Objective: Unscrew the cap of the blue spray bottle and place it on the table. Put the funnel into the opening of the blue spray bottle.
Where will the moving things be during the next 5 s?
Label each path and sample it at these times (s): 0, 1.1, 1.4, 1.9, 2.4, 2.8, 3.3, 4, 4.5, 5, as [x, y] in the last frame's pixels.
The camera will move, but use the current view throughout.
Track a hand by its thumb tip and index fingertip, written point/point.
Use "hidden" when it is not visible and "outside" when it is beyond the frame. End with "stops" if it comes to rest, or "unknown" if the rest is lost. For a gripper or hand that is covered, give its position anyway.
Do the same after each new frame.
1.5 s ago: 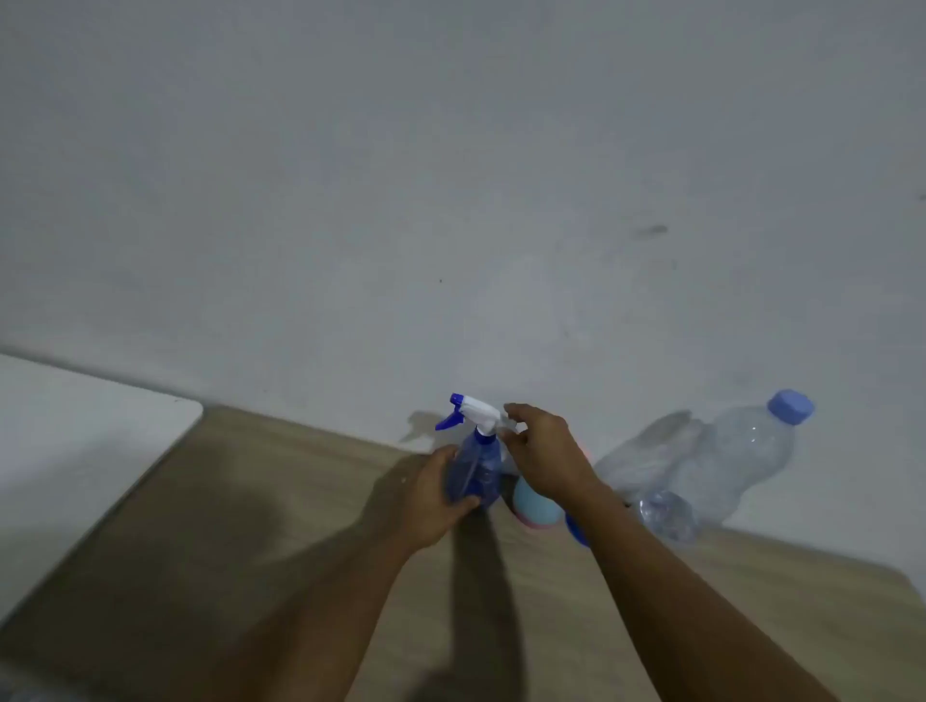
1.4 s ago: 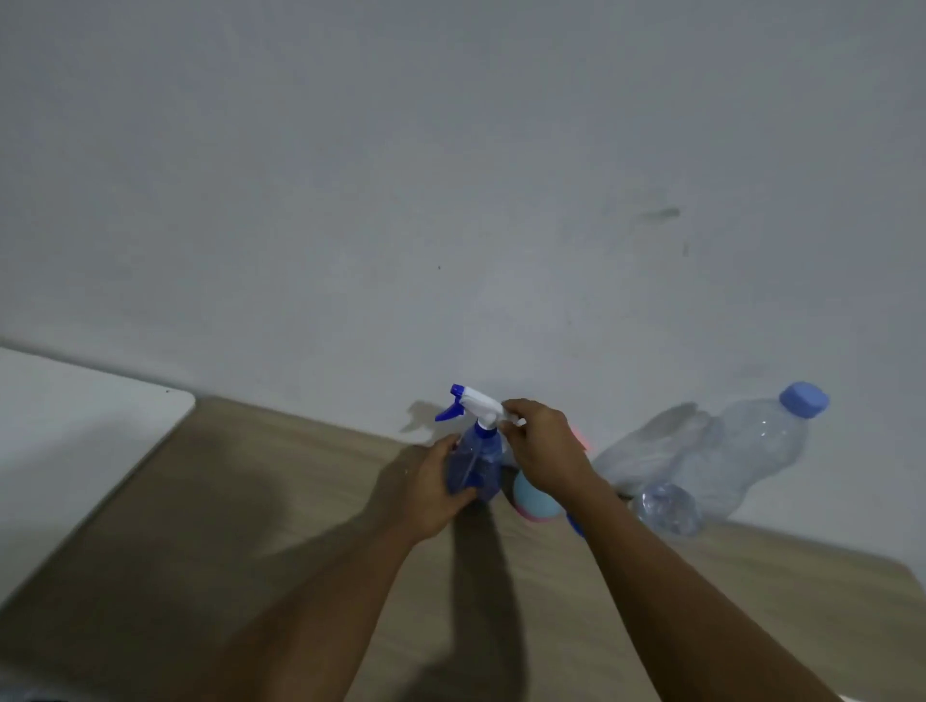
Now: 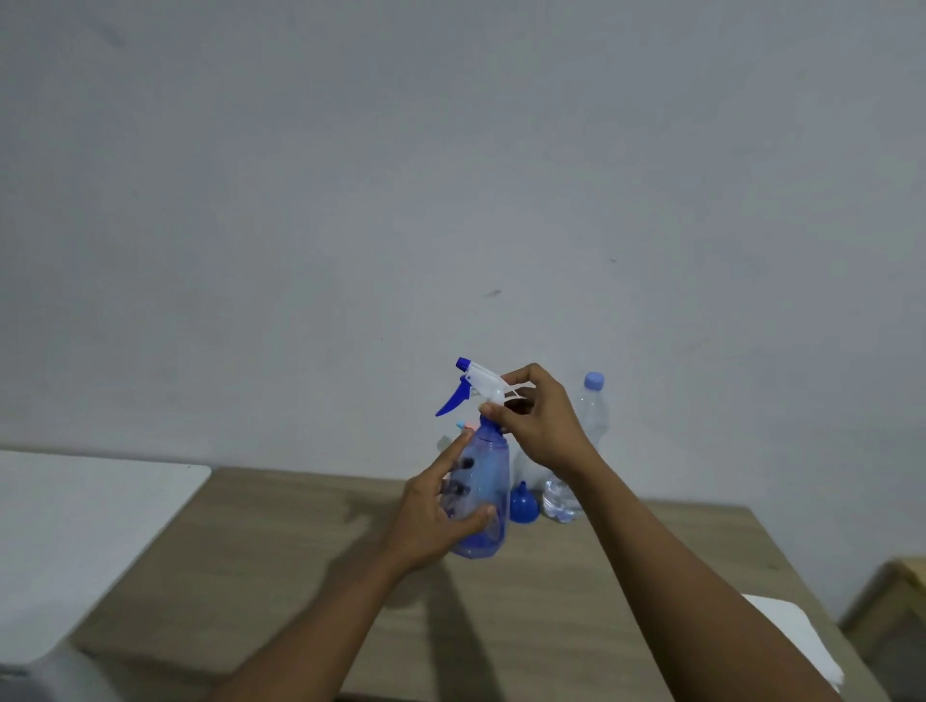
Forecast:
translucent blue spray bottle: [482, 495] [501, 489] [496, 488] [486, 491] [456, 533] [453, 566] [449, 584] [449, 586] [450, 586] [448, 577]
white and blue spray nozzle: [483, 382] [497, 370] [493, 367] [489, 361] [569, 381] [525, 544] [515, 568] stops
left hand: [493, 510]/[467, 433] [513, 498]/[487, 424] [509, 495]/[482, 422] [498, 506]/[471, 431] [472, 556]/[453, 493] [468, 593]/[447, 533] [457, 618]/[436, 557] [457, 617]/[432, 562] [456, 617]/[434, 564] [455, 606]/[435, 548]
right hand: [482, 407]/[502, 388] [510, 401]/[505, 381] [505, 400]/[502, 378] [496, 398]/[498, 374] [575, 412]/[575, 396] [538, 571]/[536, 554] [533, 586]/[528, 572] [511, 513]/[517, 482] [496, 523]/[511, 504] [516, 514]/[524, 504]

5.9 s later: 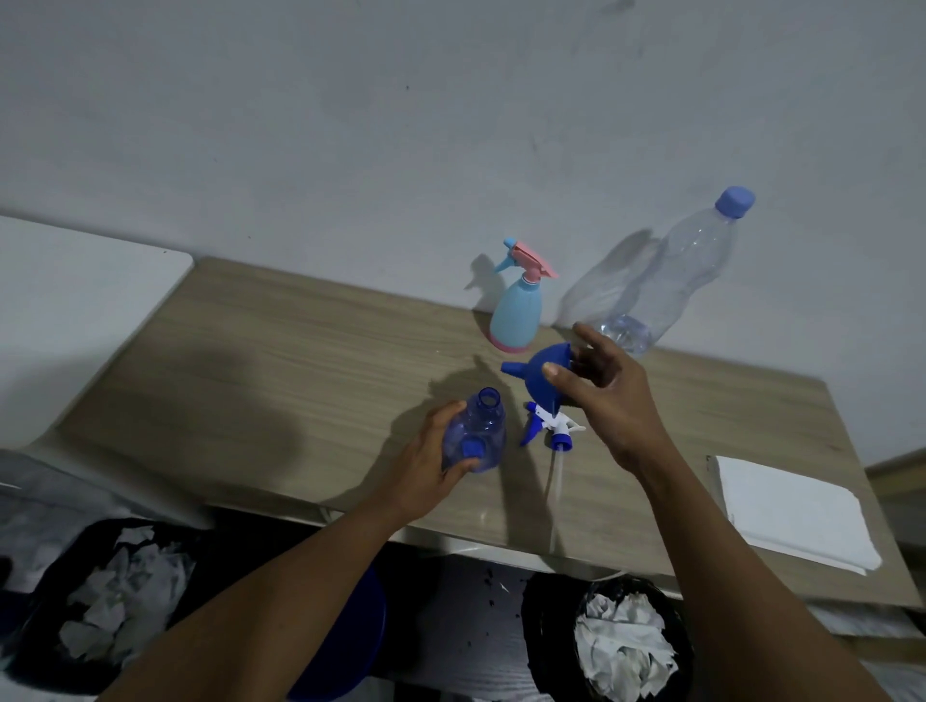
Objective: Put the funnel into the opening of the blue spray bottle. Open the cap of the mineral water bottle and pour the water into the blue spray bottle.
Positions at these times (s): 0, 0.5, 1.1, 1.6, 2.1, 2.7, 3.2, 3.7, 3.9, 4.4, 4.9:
blue plastic funnel: [547, 373] [501, 378] [491, 383] [499, 384] stops
clear mineral water bottle: [670, 281] [670, 281] [670, 281] [670, 281] [688, 311] [722, 447] [697, 445] [678, 441] stops
pale blue water bottle cap: [735, 201] [735, 201] [735, 201] [735, 201] [756, 232] [822, 374] [786, 377] [884, 392] [884, 394] [896, 399] [910, 400]
left hand: [477, 460]/[463, 401] [477, 458]/[463, 402] [473, 466]/[451, 411] [672, 373]/[645, 324] [710, 305]/[679, 254] [735, 460]/[741, 381] [711, 487]/[697, 421] [676, 488]/[668, 436] [678, 486]/[667, 433] [679, 482]/[671, 433] [678, 477]/[686, 430]
right hand: [549, 368]/[572, 326] [477, 399]/[494, 343] [521, 371]/[528, 351] [735, 295]/[727, 288] [766, 289]/[753, 266] [815, 456]/[796, 409] [834, 416]/[835, 389] [815, 389]/[812, 375] [827, 389]/[802, 358] [827, 396]/[813, 362] [831, 397]/[807, 353]

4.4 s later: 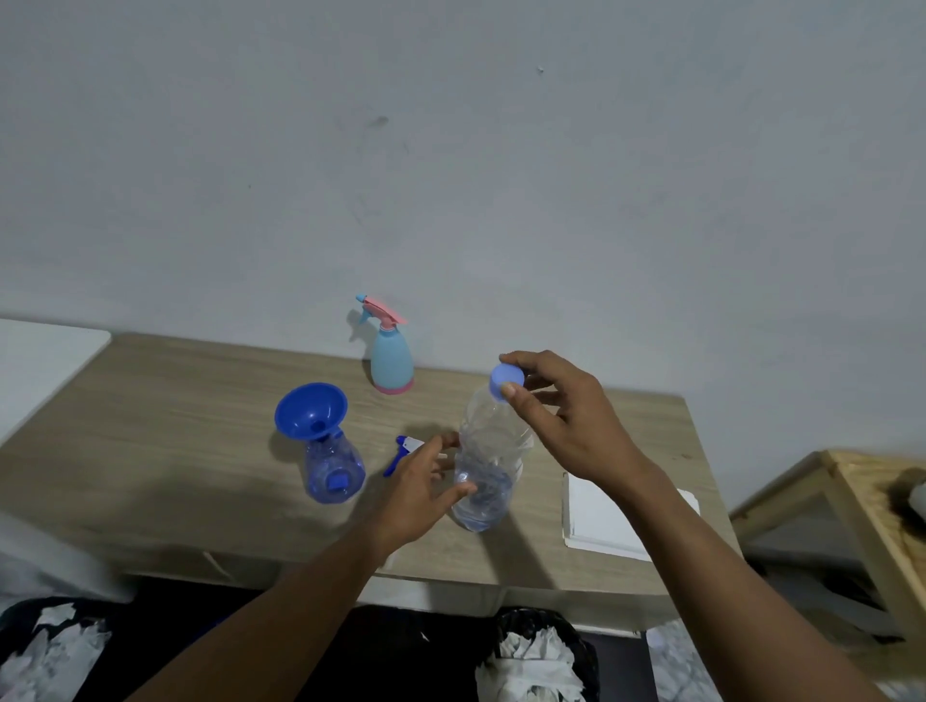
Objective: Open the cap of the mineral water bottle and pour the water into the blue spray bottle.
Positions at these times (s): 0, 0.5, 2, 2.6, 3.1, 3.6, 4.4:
clear mineral water bottle: [489, 453] [489, 452] [481, 447] [425, 467] [426, 468] [433, 461] [447, 452]
pale blue water bottle cap: [506, 381] [509, 379] hidden hidden [533, 544] stops
left hand: [474, 485]/[466, 442] [475, 481]/[471, 437] [323, 459]/[281, 424] [317, 444]/[288, 393] stops
right hand: [501, 388]/[503, 364] [498, 388]/[496, 358] [447, 450]/[517, 390] [385, 477]/[404, 366] [391, 477]/[380, 369] [398, 479]/[379, 376] [406, 474]/[375, 374]

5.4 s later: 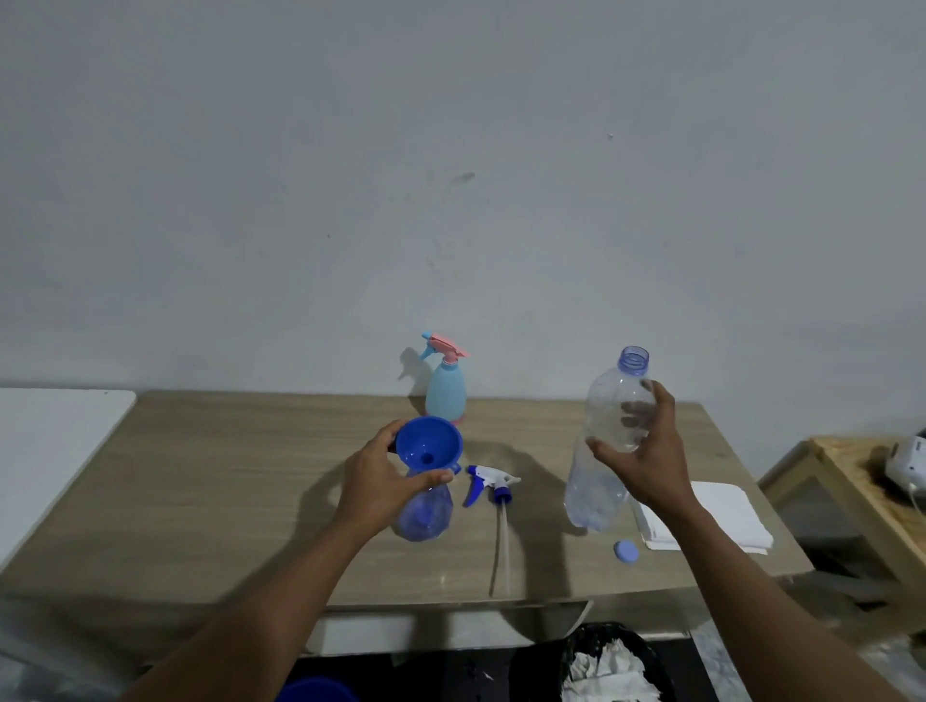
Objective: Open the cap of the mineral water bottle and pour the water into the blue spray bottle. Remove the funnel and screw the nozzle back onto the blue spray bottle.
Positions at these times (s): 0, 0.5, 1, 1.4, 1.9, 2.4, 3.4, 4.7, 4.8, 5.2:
translucent blue spray bottle: [424, 507] [424, 507] [424, 507] [423, 508] [426, 500] [412, 500] [406, 497] [428, 480] [430, 481] [449, 477]
white and blue spray nozzle: [492, 479] [492, 479] [492, 479] [492, 479] [492, 479] [492, 479] [489, 479] [493, 261] [494, 257] [458, 360]
blue plastic funnel: [428, 444] [430, 447] [429, 444] [428, 444] [455, 418] [475, 506] [462, 550] stops
left hand: [451, 476]/[415, 425] [454, 479]/[418, 426] [425, 501]/[385, 437] [416, 518]/[398, 472] [419, 510]/[411, 473] [410, 506]/[393, 474] [407, 517]/[389, 470] [426, 504]/[413, 446] [430, 506]/[416, 447] [447, 496]/[430, 430]
right hand: [586, 444]/[637, 382] [590, 457]/[663, 398] [551, 463]/[571, 442] [424, 478]/[441, 408] [433, 439]/[472, 376] [449, 538]/[473, 488] [496, 492]/[503, 475] [482, 295]/[510, 267] [482, 290]/[512, 261] [460, 381]/[471, 351]

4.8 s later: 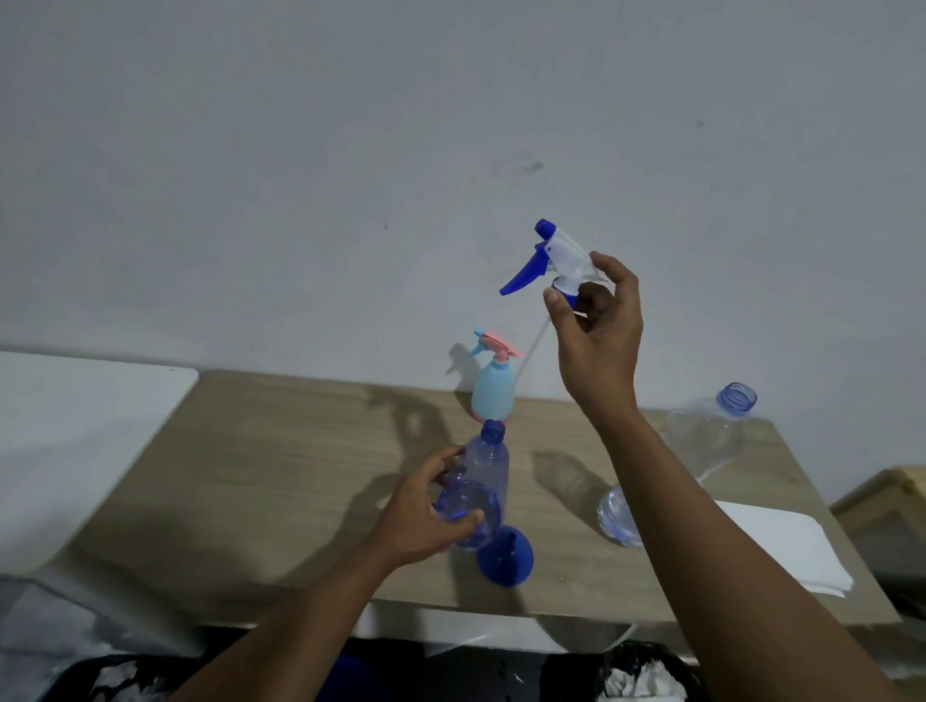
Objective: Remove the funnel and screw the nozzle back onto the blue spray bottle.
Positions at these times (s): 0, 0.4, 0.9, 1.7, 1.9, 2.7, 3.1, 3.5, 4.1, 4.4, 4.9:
translucent blue spray bottle: [477, 486] [500, 488] [521, 491] [522, 481] [524, 474] [528, 464] [524, 455] [521, 449] stops
white and blue spray nozzle: [566, 258] [522, 373] [552, 374] [555, 351] [560, 344] [566, 340] [554, 328] [555, 324] [553, 323] [541, 315] [540, 313]
left hand: [478, 515]/[467, 453] [498, 510]/[482, 437] [528, 510]/[504, 430] [526, 499]/[506, 416] [524, 491]/[508, 411] [528, 482]/[513, 402] [525, 475]/[505, 395] [523, 471]/[506, 391] [525, 470]/[505, 389] [530, 467]/[500, 386] [528, 466]/[498, 384]
right hand: [551, 295]/[586, 264] [521, 391]/[534, 358] [552, 397]/[574, 358] [556, 396]/[557, 356] [558, 392]/[560, 353] [557, 377]/[562, 346] [561, 364]/[556, 340] [554, 370]/[558, 339] [555, 366]/[559, 335] [537, 364]/[551, 321] [539, 357]/[583, 314]

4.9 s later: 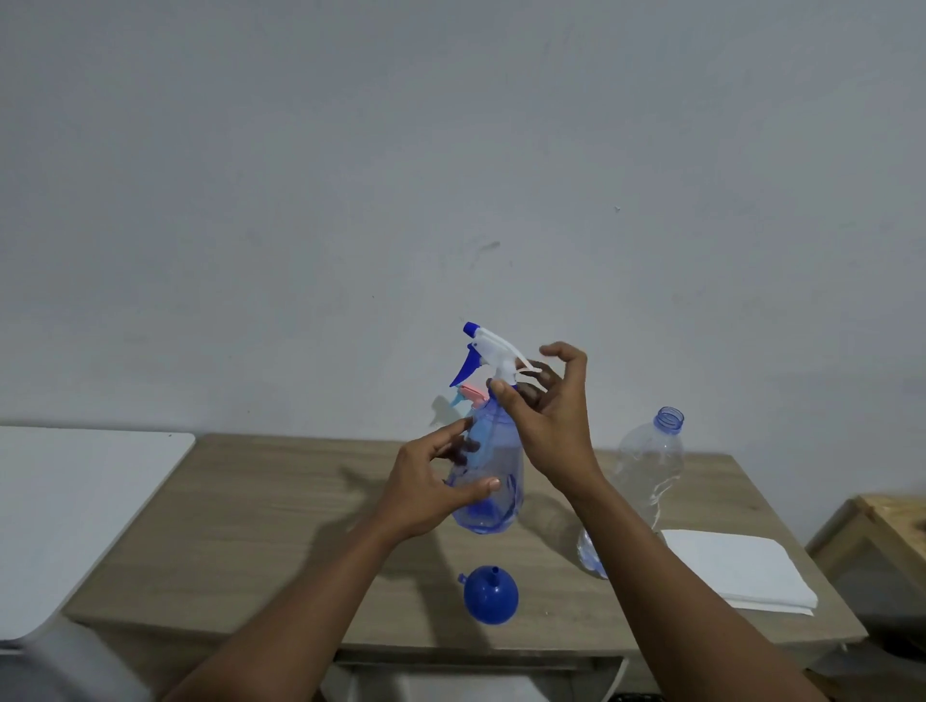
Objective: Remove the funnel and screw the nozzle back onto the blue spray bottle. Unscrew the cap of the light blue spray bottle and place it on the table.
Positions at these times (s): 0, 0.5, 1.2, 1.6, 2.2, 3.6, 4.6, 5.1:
translucent blue spray bottle: [489, 469] [529, 536] [597, 664] [533, 549] [407, 432] stops
white and blue spray nozzle: [493, 350] [533, 418] [525, 530] [499, 442] [401, 382] stops
light blue and pink spray bottle: [470, 408] [470, 408] [470, 408] [470, 408] [470, 408] [468, 422] [512, 437] [528, 466]
left hand: [496, 480]/[469, 415] [422, 539]/[393, 503] [387, 614]/[350, 568] [409, 612]/[352, 547] [404, 599]/[357, 530] [481, 453]/[463, 423] [528, 498]/[489, 404] [541, 525]/[502, 421]
right hand: [496, 385]/[528, 350] [523, 416]/[506, 416] [505, 522]/[522, 540] [492, 446]/[505, 457] [404, 387]/[409, 393] [490, 406]/[490, 402] [529, 368]/[529, 362] [522, 383]/[538, 373]

